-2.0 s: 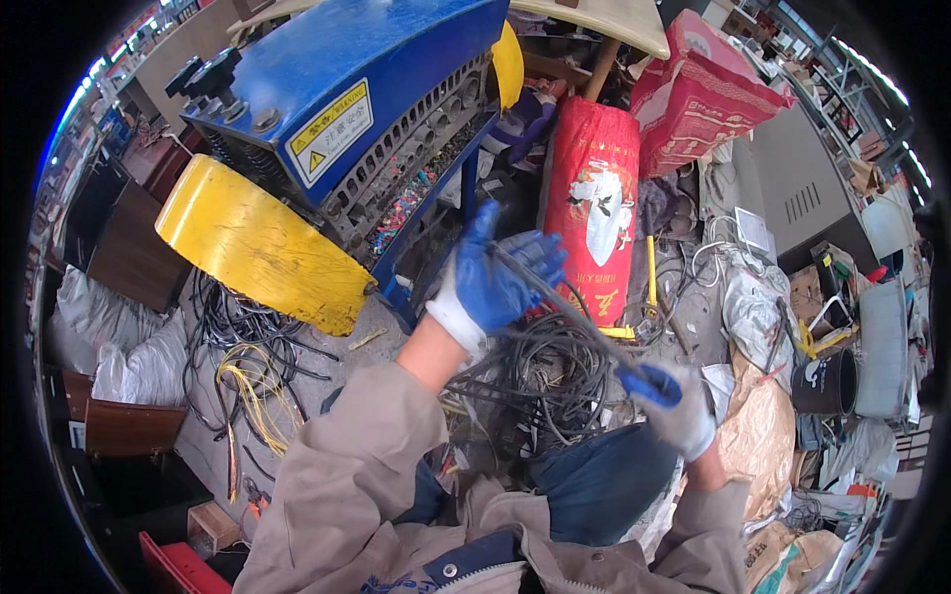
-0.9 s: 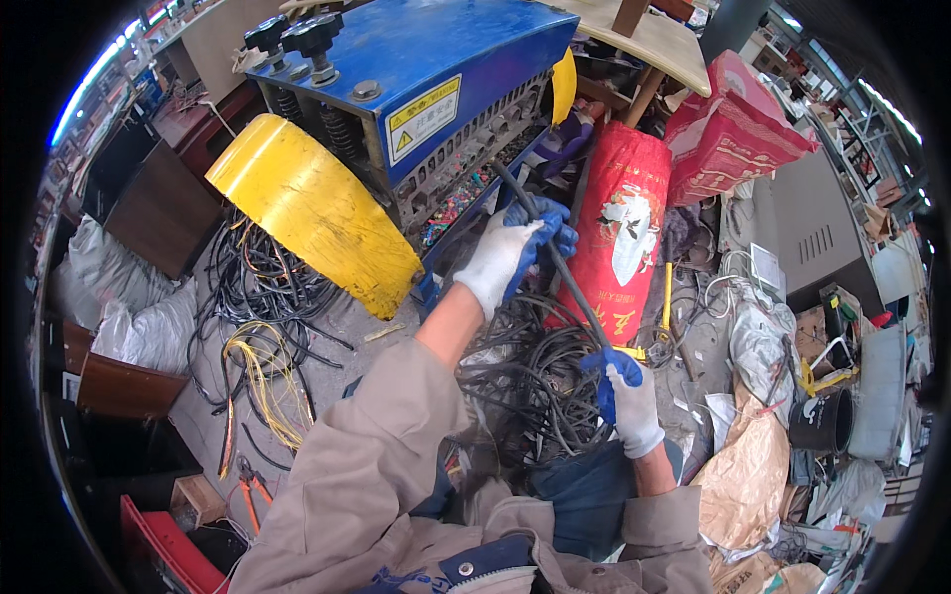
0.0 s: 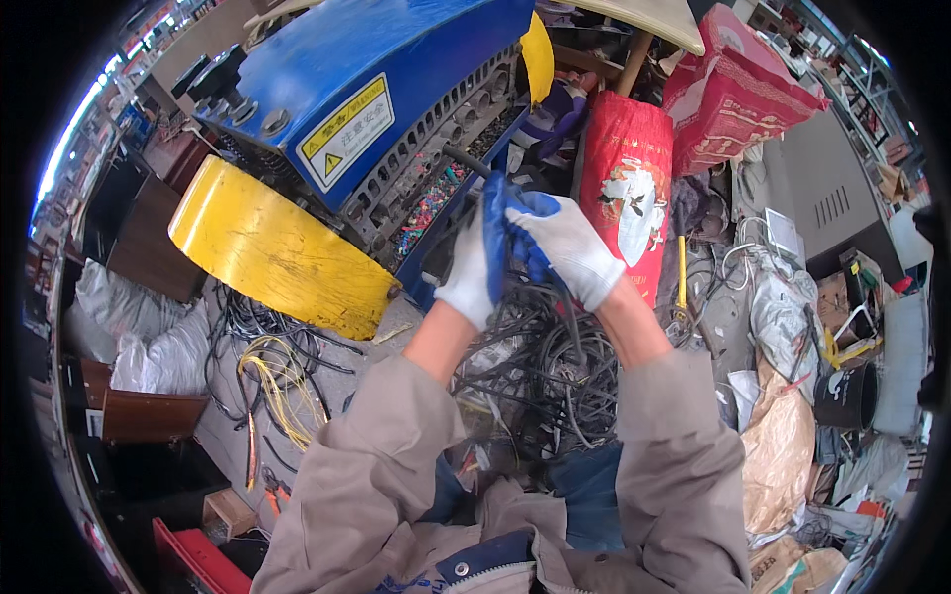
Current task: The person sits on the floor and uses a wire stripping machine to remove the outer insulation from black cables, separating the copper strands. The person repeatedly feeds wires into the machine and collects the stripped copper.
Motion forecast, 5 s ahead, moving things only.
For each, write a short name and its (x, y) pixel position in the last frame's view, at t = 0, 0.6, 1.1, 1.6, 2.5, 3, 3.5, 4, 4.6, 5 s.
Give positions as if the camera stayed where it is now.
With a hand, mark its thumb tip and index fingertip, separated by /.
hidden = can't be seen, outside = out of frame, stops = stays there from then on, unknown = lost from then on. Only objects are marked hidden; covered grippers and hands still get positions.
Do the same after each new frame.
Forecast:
black cable: (513, 200) (554, 211) hidden hidden hidden hidden hidden hidden hidden hidden
black cable: hidden hidden (537, 283) (592, 262) (545, 256) (504, 211) (522, 235) (528, 235) hidden hidden
left hand: (502, 192)/(530, 199) (512, 229)/(528, 222) (510, 224)/(528, 224) (554, 261)/(561, 285) (547, 222)/(553, 214) (486, 183)/(519, 182) (563, 268)/(571, 273) (562, 244)/(576, 255) (530, 231)/(548, 235) (544, 250)/(560, 251)
right hand: (517, 217)/(512, 227) (587, 241)/(596, 236) (529, 297)/(543, 280) (593, 297)/(593, 300) (572, 309)/(556, 309) (504, 209)/(498, 219) (552, 298)/(556, 281) (579, 329)/(585, 318) (587, 325)/(612, 316) (615, 331)/(613, 334)

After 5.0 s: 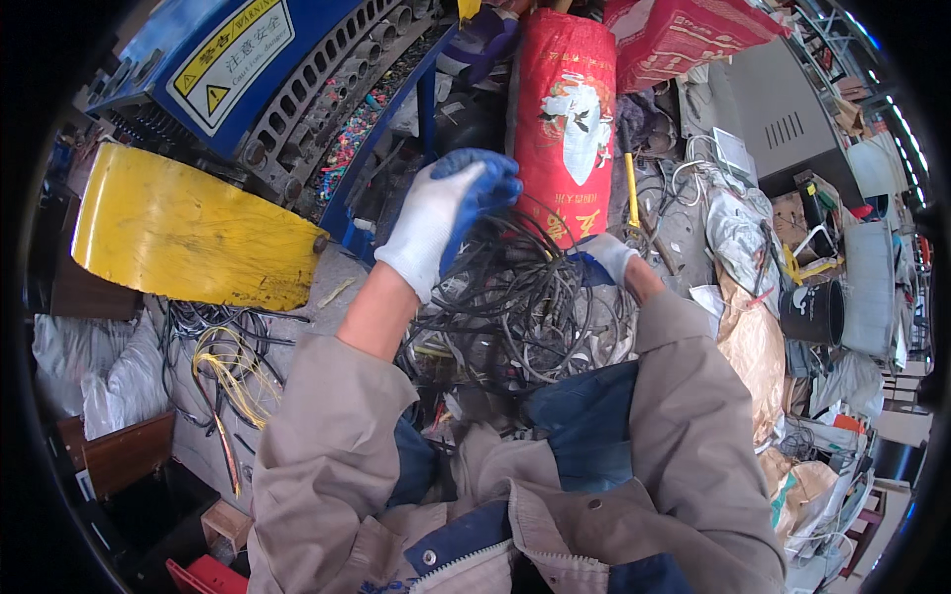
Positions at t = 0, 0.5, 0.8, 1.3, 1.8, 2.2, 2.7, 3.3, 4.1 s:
thin dark cable: (572, 255) (646, 252) (522, 133) (565, 167) (612, 311) (616, 299) (588, 295) (749, 170) hidden
left hand: (488, 170)/(506, 171) (583, 262)/(579, 207) (528, 210)/(536, 207) (553, 269)/(560, 247) (620, 333)/(654, 255) (598, 330)/(631, 260) (581, 323)/(608, 248) (487, 173)/(516, 160) (454, 144)/(474, 136)
right hand: (571, 254)/(569, 257) (637, 228)/(596, 222) (657, 235)/(607, 232) (583, 189)/(566, 149) (625, 305)/(586, 268) (594, 303)/(576, 264) (580, 308)/(556, 278) (741, 186)/(731, 172) (555, 242)/(566, 243)

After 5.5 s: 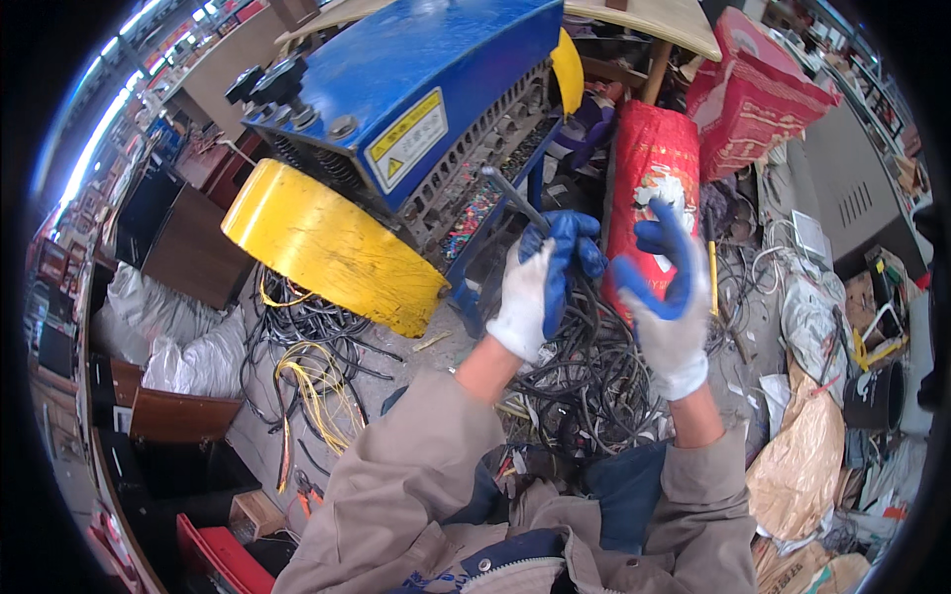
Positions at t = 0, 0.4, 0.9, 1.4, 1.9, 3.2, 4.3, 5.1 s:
black cable: (535, 218) (575, 255) (572, 231) (548, 214) (531, 173) hidden hidden hidden
black cable: hidden hidden hidden hidden (597, 304) (623, 343) (596, 287) (553, 240)
left hand: (570, 232)/(585, 227) (555, 200)/(575, 203) (528, 173)/(557, 173) (565, 226)/(585, 225) (564, 234)/(585, 237) (569, 221)/(587, 221) (556, 181)/(568, 185) (580, 253)/(589, 262)
right hand: (616, 289)/(643, 233) (600, 323)/(599, 303) (588, 275)/(585, 267) (587, 280)/(587, 264) (607, 318)/(616, 306) (633, 448)/(618, 436) (610, 402)/(595, 412) (560, 292)/(561, 279)

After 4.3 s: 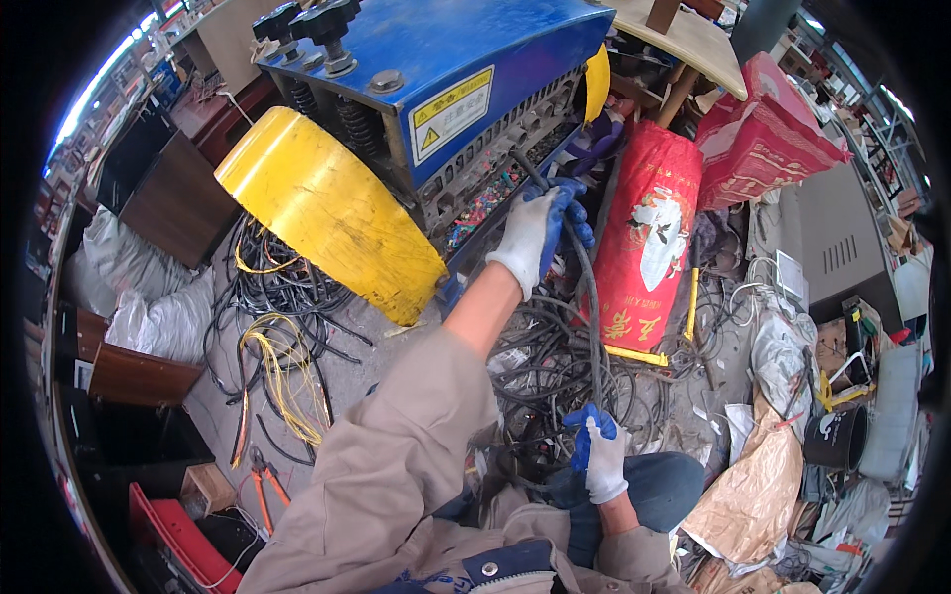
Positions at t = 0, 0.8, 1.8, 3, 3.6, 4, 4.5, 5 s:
black cable: (591, 297) (555, 245) hidden hidden hidden hidden hidden hidden
thick black cable with yellow core: hidden hidden hidden (549, 367) (589, 300) (606, 301) (612, 308) (597, 292)
left hand: (570, 186)/(579, 192) (581, 261)/(587, 271) (566, 243)/(589, 248) (570, 245)/(591, 252) (595, 255)/(620, 260) (642, 318)/(652, 301) (637, 324)/(645, 306) (624, 296)/(627, 279)
right hand: (588, 412)/(571, 420) (554, 297)/(556, 284) (545, 450)/(555, 443) (551, 383)/(550, 380) (612, 365)/(627, 335) (586, 370)/(588, 352) (581, 366)/(583, 345) (582, 361)/(582, 351)

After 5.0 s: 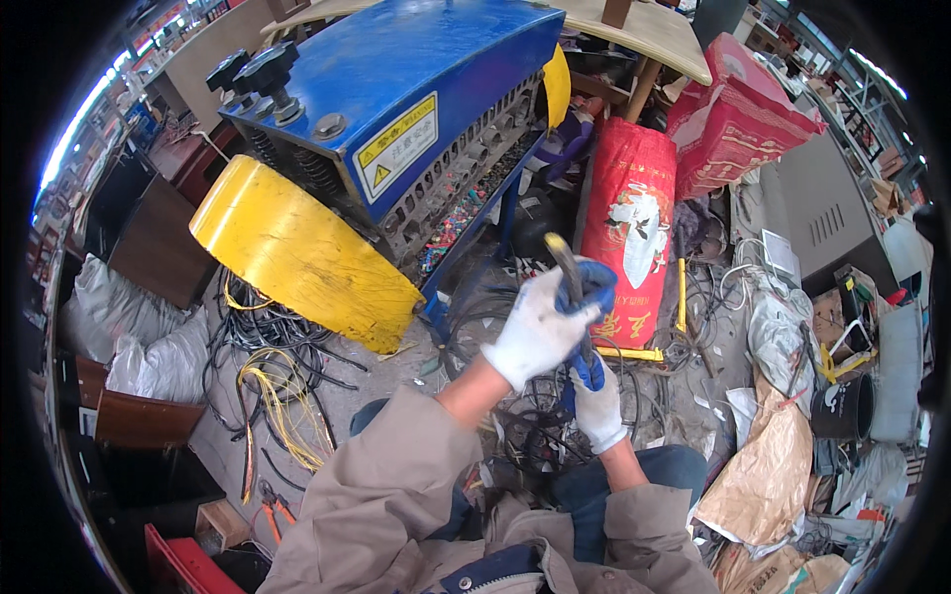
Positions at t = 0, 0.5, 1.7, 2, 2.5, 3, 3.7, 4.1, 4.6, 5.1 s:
thick black cable with yellow core: (575, 300) (559, 269) (565, 263) (561, 248) (560, 240) (526, 200) (278, 121) (278, 121) hidden hidden
left hand: (602, 301)/(604, 283) (565, 224)/(571, 228) (565, 210)/(565, 215) (555, 195)/(566, 199) (550, 194)/(557, 198) (531, 206)/(549, 210) (647, 325)/(617, 251) (660, 360)/(659, 307) (548, 283)/(542, 264) (520, 250)/(537, 245)
right hand: (570, 368)/(570, 358) (590, 357)/(589, 337) (598, 334)/(592, 318) (600, 316)/(590, 302) (600, 306)/(593, 293) (545, 240)/(544, 232) (560, 267)/(562, 266) (559, 343)/(568, 340) (528, 452)/(541, 429) (502, 431)/(517, 408)

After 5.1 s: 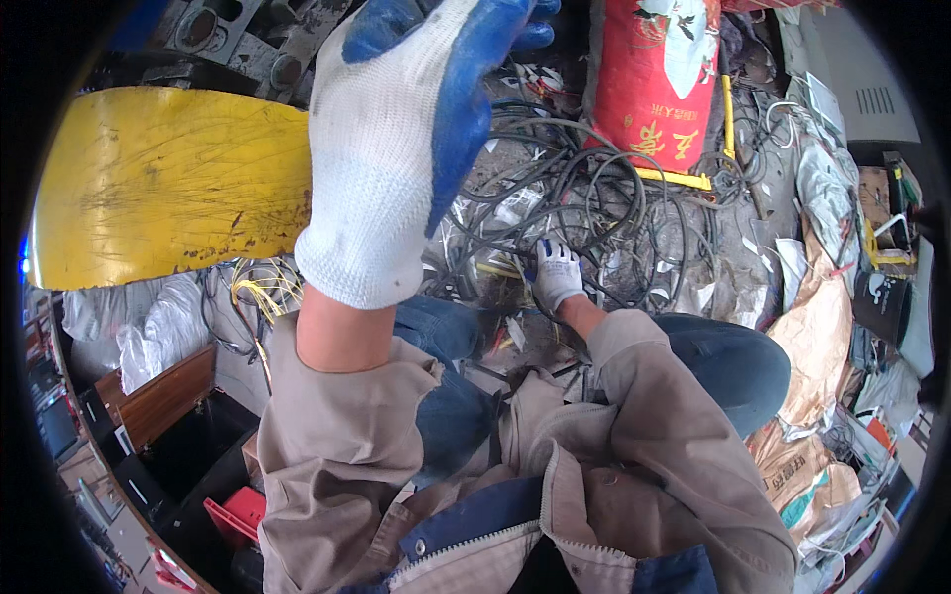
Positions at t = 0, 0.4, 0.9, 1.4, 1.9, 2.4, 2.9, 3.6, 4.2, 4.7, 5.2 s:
thick black cable: hidden (550, 243) (671, 114) (600, 43) (562, 49) (540, 46) (529, 46) hidden hidden hidden hidden
black cable: hidden hidden hidden hidden hidden hidden hidden hidden (557, 52) (753, 122) (586, 70)
left hand: outside (569, 50)/(577, 39) (642, 165)/(647, 158) (670, 249)/(676, 249) (653, 243)/(647, 231) (585, 71)/(594, 75) (578, 66)/(598, 82) (657, 95)/(668, 102) (582, 54)/(607, 81) outside outside
right hand: (528, 276)/(542, 246) (554, 256)/(563, 248) (783, 128)/(813, 96) (600, 36)/(588, 50) (550, 42)/(554, 51) (609, 85)/(572, 69) (565, 202)/(570, 174) (574, 153)/(584, 149) (631, 103)/(618, 108) (758, 242)/(748, 225) (614, 206)/(607, 178)

